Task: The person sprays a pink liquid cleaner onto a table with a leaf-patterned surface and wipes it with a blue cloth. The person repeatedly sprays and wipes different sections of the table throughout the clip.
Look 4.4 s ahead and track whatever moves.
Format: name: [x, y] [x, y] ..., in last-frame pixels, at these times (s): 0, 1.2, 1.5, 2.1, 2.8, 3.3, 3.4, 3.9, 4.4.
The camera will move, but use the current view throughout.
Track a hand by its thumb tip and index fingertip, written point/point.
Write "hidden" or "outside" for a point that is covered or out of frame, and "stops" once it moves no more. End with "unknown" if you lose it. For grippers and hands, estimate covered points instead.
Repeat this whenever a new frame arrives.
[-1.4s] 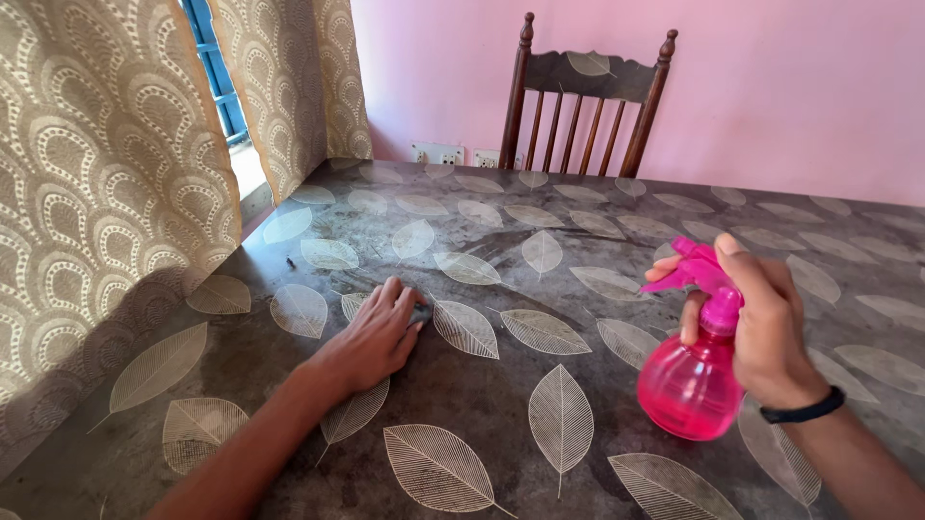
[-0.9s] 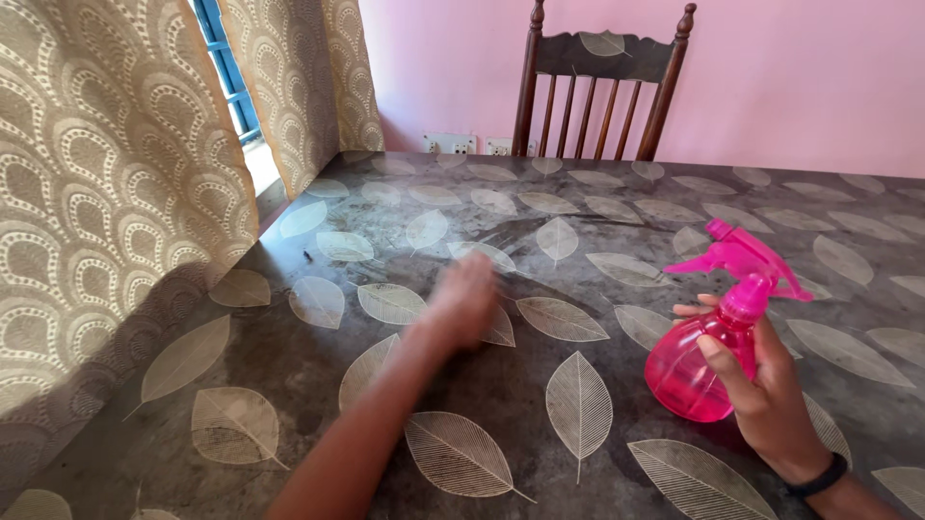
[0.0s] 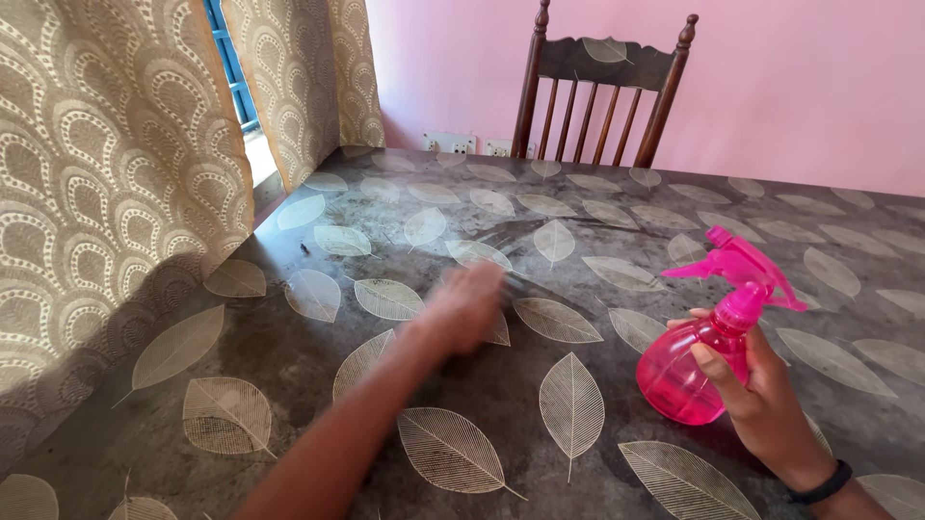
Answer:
blue cloth: hidden hidden [427, 281] [469, 302] [441, 285] [501, 313] [513, 319] hidden hidden
left hand: [490, 301]/[492, 281] [416, 309]/[411, 286] [417, 297]/[417, 280] [453, 316]/[453, 291] [425, 299]/[423, 285] [438, 314]/[440, 293] [482, 340]/[484, 316] [411, 301]/[408, 276] [443, 312]/[443, 290]

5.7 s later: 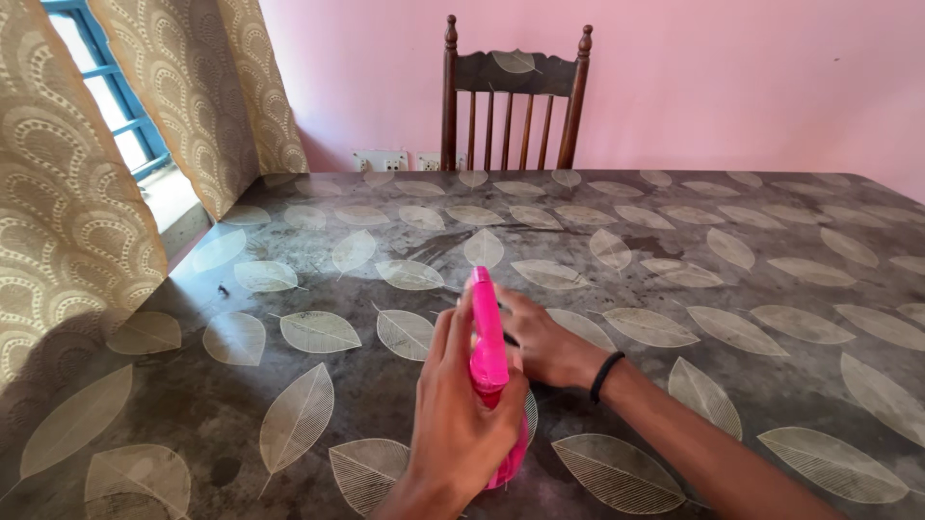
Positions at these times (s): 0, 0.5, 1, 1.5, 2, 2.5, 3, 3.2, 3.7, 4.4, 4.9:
pink spray bottle: [493, 387] [364, 398] [316, 424] [344, 381] [361, 315] [364, 312] [366, 308] [366, 307] [370, 311] stops
blue cloth: hidden [556, 343] [557, 347] [559, 337] [561, 289] [552, 292] [539, 286] [560, 264] [551, 250] [429, 282] [420, 267]
left hand: [517, 361]/[469, 277] [423, 315]/[427, 318] [398, 346]/[382, 355] [387, 321]/[408, 306] [383, 315]/[366, 283] [385, 314]/[368, 291] [385, 312]/[368, 291] [384, 308]/[368, 294] [390, 311]/[368, 298] [395, 311]/[375, 295] [395, 306]/[376, 293]
right hand: [478, 353]/[469, 299] [546, 374]/[531, 339] [549, 377]/[534, 343] [548, 365]/[536, 325] [566, 301]/[558, 259] [557, 282]/[557, 280] [554, 299]/[545, 280] [558, 273]/[562, 257] [544, 255]/[547, 249] [451, 292]/[448, 288] [436, 274]/[436, 270]

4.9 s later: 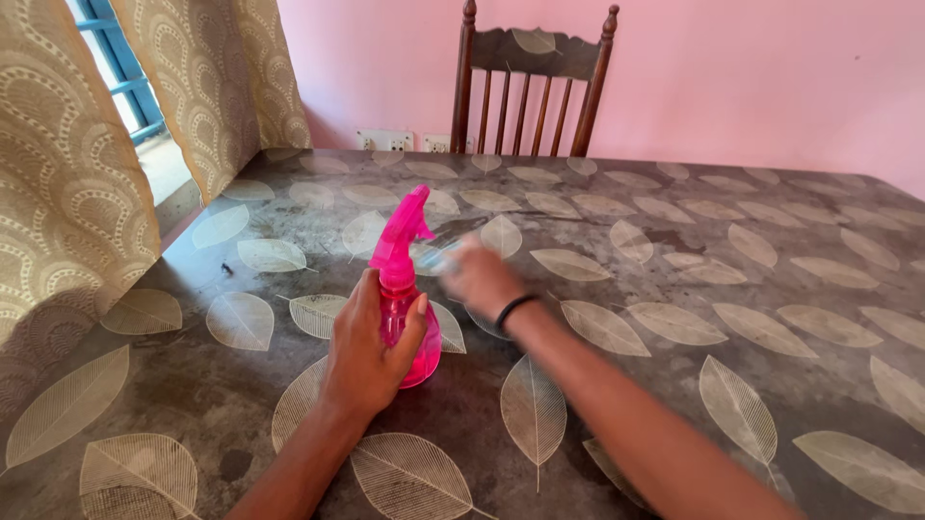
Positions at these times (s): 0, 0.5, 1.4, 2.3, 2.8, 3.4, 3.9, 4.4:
pink spray bottle: [400, 298] [403, 300] [430, 320] stops
blue cloth: [438, 260] [480, 239] [566, 349] [639, 329] [578, 360] [543, 378] [556, 369] [638, 325]
left hand: [422, 299]/[402, 285] [424, 303]/[404, 283] [450, 328]/[436, 308] [448, 334]/[432, 311] stops
right hand: [454, 268]/[454, 264] [484, 252]/[484, 243] [575, 376]/[563, 356] [638, 345]/[636, 325] [592, 383]/[578, 364] [561, 402]/[547, 381] [569, 400]/[559, 373] [637, 342]/[633, 323]

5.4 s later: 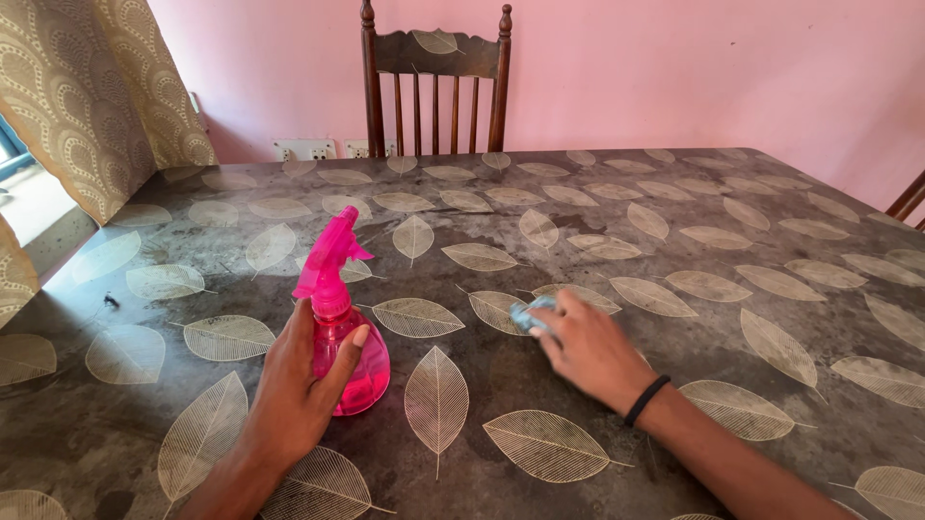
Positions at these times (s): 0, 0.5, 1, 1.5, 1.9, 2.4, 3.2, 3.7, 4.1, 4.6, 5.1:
pink spray bottle: [338, 322] [337, 322] [338, 324] [335, 321] [333, 324] [331, 323] [401, 347] [384, 345] [410, 338] [433, 293] [433, 292]
blue cloth: [535, 315] [542, 311] [486, 354] [573, 295] [482, 356] [545, 316] [591, 317] [592, 320] [597, 319] [545, 300] [485, 299]
left hand: [359, 334]/[340, 312] [358, 333]/[340, 312] [358, 334]/[340, 310] [356, 334]/[338, 312] [353, 336]/[334, 306] [352, 336]/[335, 310] [485, 250]/[454, 296] [475, 254]/[436, 299] [486, 247]/[468, 288] [462, 261]/[448, 252] [459, 304]/[431, 288]
right hand: [536, 339]/[530, 318] [550, 331]/[540, 310] [502, 378]/[490, 357] [575, 314]/[572, 297] [500, 379]/[489, 361] [557, 337]/[553, 323] [601, 331]/[587, 311] [601, 334]/[587, 317] [603, 327]/[593, 310] [565, 312]/[552, 299] [504, 306]/[493, 295]

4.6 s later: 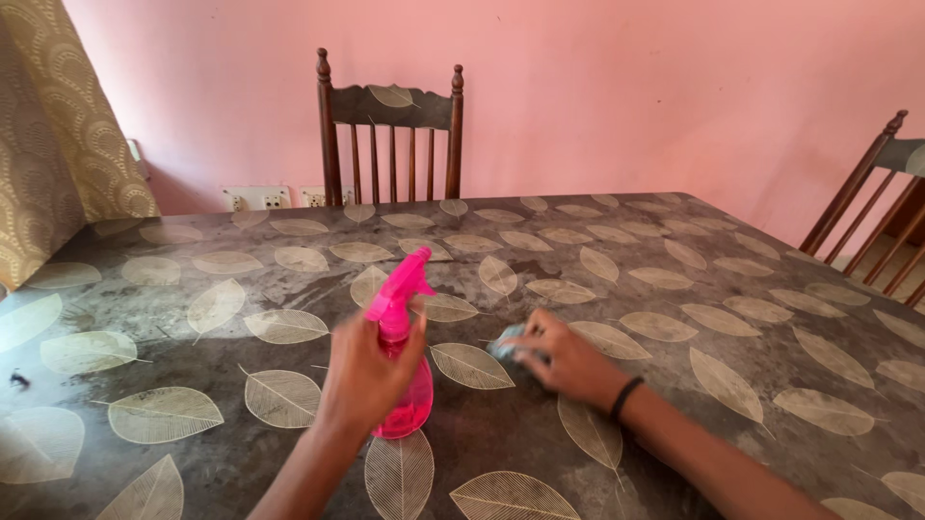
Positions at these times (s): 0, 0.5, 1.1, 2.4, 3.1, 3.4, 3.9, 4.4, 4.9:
blue cloth: [509, 344] [449, 347] hidden [502, 258] [552, 273] [488, 344] [499, 374] [570, 345] [602, 352]
left hand: [427, 317]/[413, 307] [426, 361]/[397, 346] [428, 360]/[395, 342] [420, 355]/[383, 328] [421, 363]/[393, 334] [424, 372]/[399, 349] [418, 377]/[394, 348] [414, 391]/[382, 340] [409, 391]/[381, 343]
right hand: [529, 355]/[515, 342] [469, 353]/[457, 342] [430, 310]/[431, 307] [503, 263]/[506, 257] [559, 277]/[550, 267] [510, 358]/[496, 345] [518, 394]/[503, 378] [573, 359]/[566, 344] [594, 359]/[592, 344]

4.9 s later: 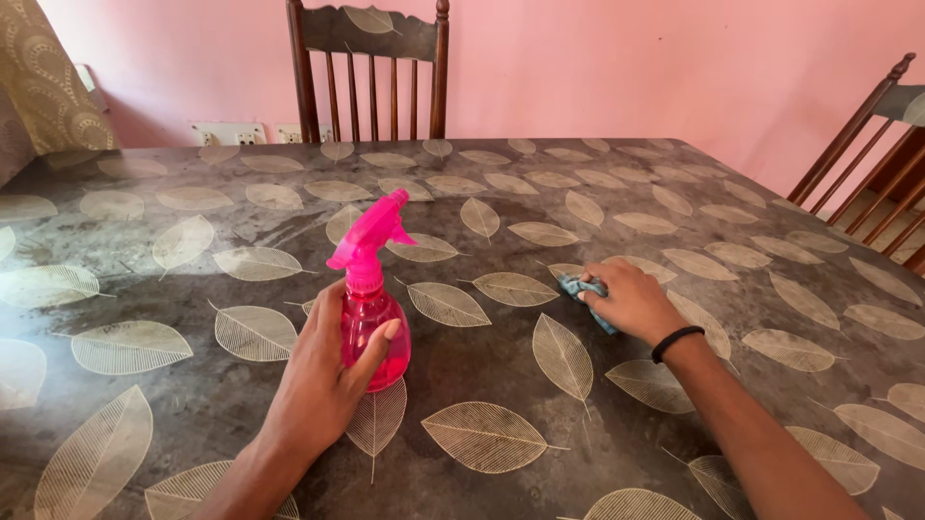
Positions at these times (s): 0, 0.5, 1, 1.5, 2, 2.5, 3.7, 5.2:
pink spray bottle: [369, 300] [361, 299] [360, 300] [363, 301] [362, 302] [361, 303] [363, 304] [390, 305]
blue cloth: [585, 295] [515, 340] [470, 354] [566, 283] [492, 319] [518, 298] [517, 301] [530, 324]
left hand: [389, 326]/[361, 278] [380, 328]/[354, 284] [380, 331]/[354, 285] [383, 332]/[355, 286] [384, 333]/[355, 286] [382, 335]/[353, 286] [383, 336]/[354, 288] [436, 224]/[439, 219]
right hand: [576, 301]/[576, 287] [528, 354]/[524, 341] [489, 370]/[479, 347] [562, 298]/[561, 283] [508, 338]/[495, 325] [529, 316]/[520, 302] [527, 315]/[513, 302] [552, 347]/[530, 329]

